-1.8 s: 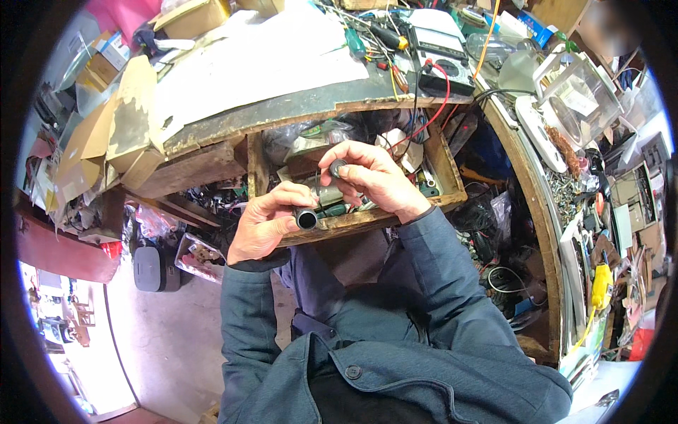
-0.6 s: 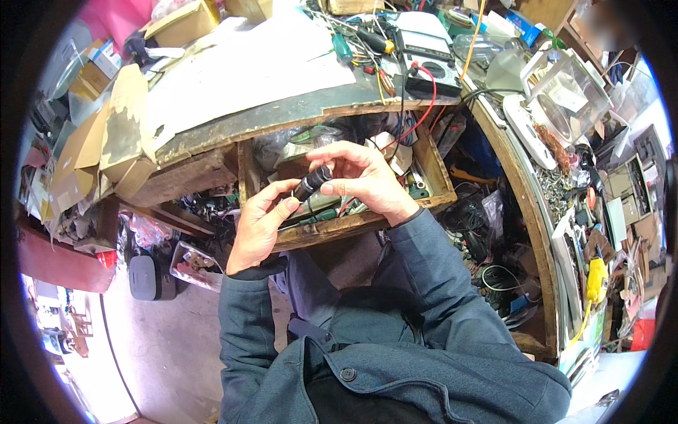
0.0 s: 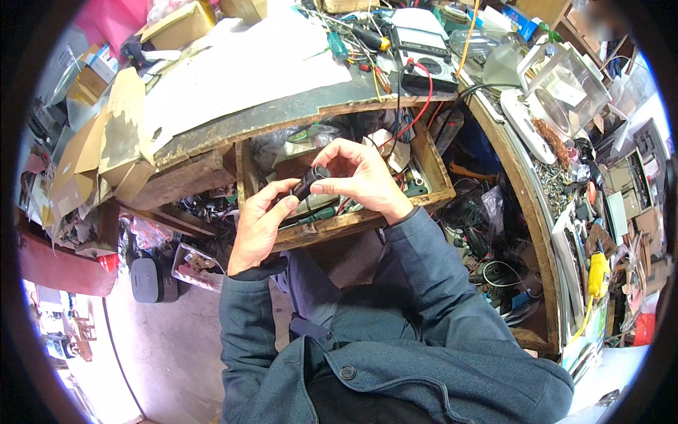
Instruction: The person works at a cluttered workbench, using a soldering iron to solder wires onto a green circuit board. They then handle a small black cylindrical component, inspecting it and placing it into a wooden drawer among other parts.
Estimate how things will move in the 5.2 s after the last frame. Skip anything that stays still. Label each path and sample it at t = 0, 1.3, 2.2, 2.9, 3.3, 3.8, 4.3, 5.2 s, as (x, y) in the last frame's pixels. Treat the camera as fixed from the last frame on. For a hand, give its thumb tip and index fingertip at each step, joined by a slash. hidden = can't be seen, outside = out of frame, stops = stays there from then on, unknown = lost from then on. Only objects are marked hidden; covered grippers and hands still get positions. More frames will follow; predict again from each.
black flashlight body: (302, 189) (302, 183) (301, 181) (301, 190) (305, 200) (313, 213) (327, 215) (327, 224)
black flashlight end cap: (319, 174) (317, 168) (314, 170) (324, 176) (334, 190) hidden hidden hidden
left hand: (295, 201)/(299, 184) (293, 192)/(298, 180) (293, 192)/(294, 176) (294, 199)/(294, 181) (295, 210)/(295, 190) (303, 219)/(308, 206) (315, 226)/(321, 216) (324, 233)/(319, 211)
right hand: (313, 186)/(320, 172) (314, 167)/(309, 144) (311, 168)/(309, 153) (309, 183)/(319, 175) (313, 190)/(333, 191) (327, 202)/(333, 207) (344, 200)/(342, 217) (358, 207)/(351, 219)

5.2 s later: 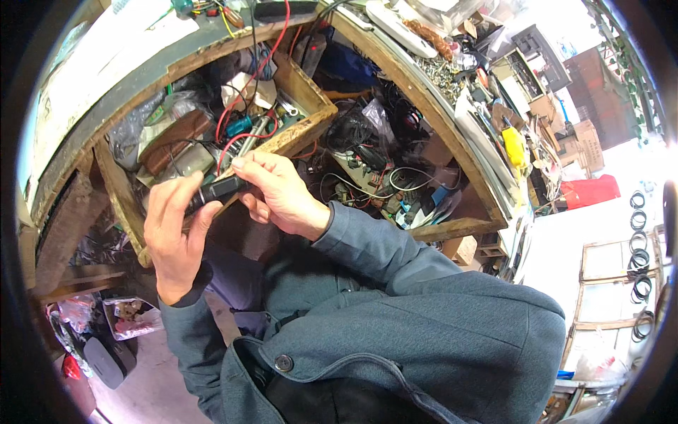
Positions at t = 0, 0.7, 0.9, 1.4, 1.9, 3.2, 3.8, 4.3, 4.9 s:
black flashlight body: (213, 192) (246, 171) (353, 119) (403, 140) hidden hidden hidden hidden hidden
left hand: (213, 203)/(197, 180) (199, 198)/(180, 172) (183, 186)/(178, 177) (181, 187)/(180, 180) stops
right hand: (238, 159)/(236, 176) (287, 136)/(281, 155) (366, 119)/(363, 141) (413, 144)/(410, 146) (399, 151)/(408, 146) (340, 211)/(336, 203) (326, 224)/(322, 214) (360, 202)/(360, 195) (386, 193)/(381, 187)

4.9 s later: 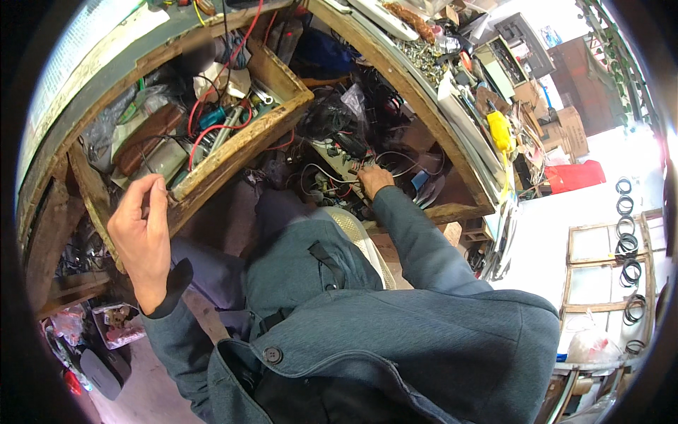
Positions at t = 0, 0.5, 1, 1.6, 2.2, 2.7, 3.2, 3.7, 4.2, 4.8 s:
left hand: (157, 182)/(156, 180) (157, 183)/(156, 180) (158, 182)/(155, 178) (157, 181)/(153, 177) (211, 156)/(203, 146) (228, 149)/(217, 136) (246, 145)/(220, 128) (251, 144)/(226, 129) (252, 133)/(230, 114) (155, 184)/(145, 201)
right hand: (367, 181)/(362, 175) (366, 199)/(369, 181) (347, 196)/(361, 177) (358, 194)/(364, 184) (372, 189)/(372, 177) (292, 232)/(285, 224) (277, 236)/(269, 226) (275, 226)/(273, 220) (289, 212)/(287, 206) (289, 211)/(289, 207)

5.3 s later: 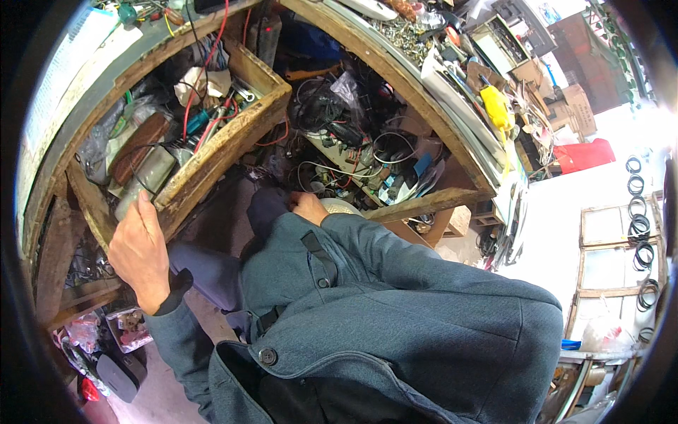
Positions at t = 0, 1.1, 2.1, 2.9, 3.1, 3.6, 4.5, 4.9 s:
wooden drawer full of parts: (172, 138) (172, 138) (172, 138) (170, 139) (171, 139) (170, 128) (173, 164) (170, 163)
left hand: (142, 194)/(141, 211) (142, 195)/(141, 213) (142, 196)/(140, 215) (167, 201)/(151, 224) (179, 210)/(152, 228) (178, 204)/(150, 224) (217, 260)/(190, 270) (221, 260)/(193, 268)
right hand: (290, 206)/(289, 200) (291, 206)/(291, 202) (290, 206)/(288, 200) (299, 145)/(296, 135) (280, 105)/(280, 93) (207, 123)/(228, 125) (189, 159)/(200, 147) (157, 105)/(150, 94)

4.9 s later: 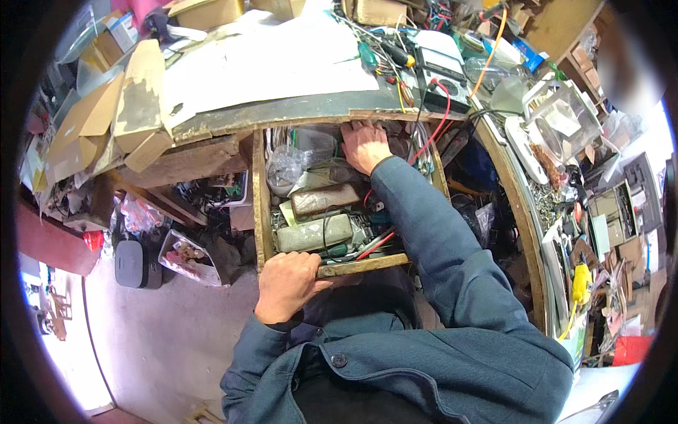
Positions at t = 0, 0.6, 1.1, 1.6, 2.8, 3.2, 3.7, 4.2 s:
round black watch case: hidden (338, 160) (337, 163) (321, 165) (321, 171) (319, 176) (323, 166) (333, 178)
left hand: (333, 284)/(309, 272) (335, 271)/(319, 261) (310, 162)/(318, 174) (317, 177)/(314, 163) (305, 173)/(304, 164) (298, 167)/(306, 162) (313, 177)/(309, 157) (313, 178)/(315, 167)
right hand: (349, 141)/(347, 128) (334, 171)/(327, 155) (339, 175)/(332, 163) (341, 169)/(326, 160) (337, 168)/(330, 154) (331, 185)/(319, 161) (332, 180)/(325, 156) (337, 164)/(337, 156)

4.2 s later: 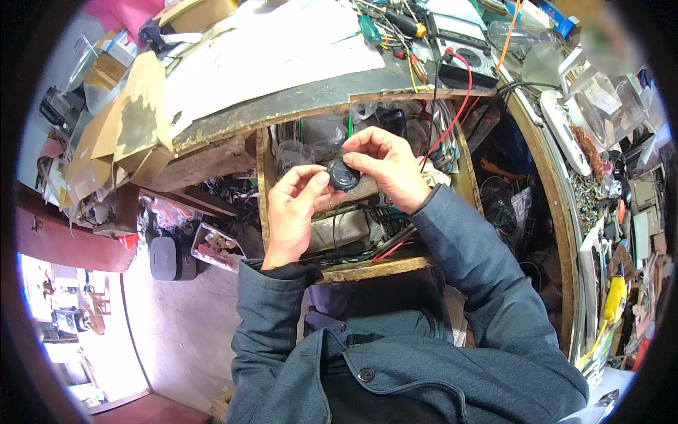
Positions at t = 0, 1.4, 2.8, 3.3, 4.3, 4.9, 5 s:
round black watch case: (343, 174) (329, 164) (330, 164) (330, 164) (318, 177) stops
left hand: (321, 177)/(324, 162) (315, 172)/(316, 158) (316, 174)/(316, 159) (315, 172)/(315, 158) (305, 174)/(308, 162) stops
right hand: (346, 158)/(347, 148) (346, 161)/(338, 152) (346, 160)/(337, 152) (346, 160)/(338, 151) (331, 187)/(325, 187) (326, 184)/(324, 192) (325, 182)/(323, 190)

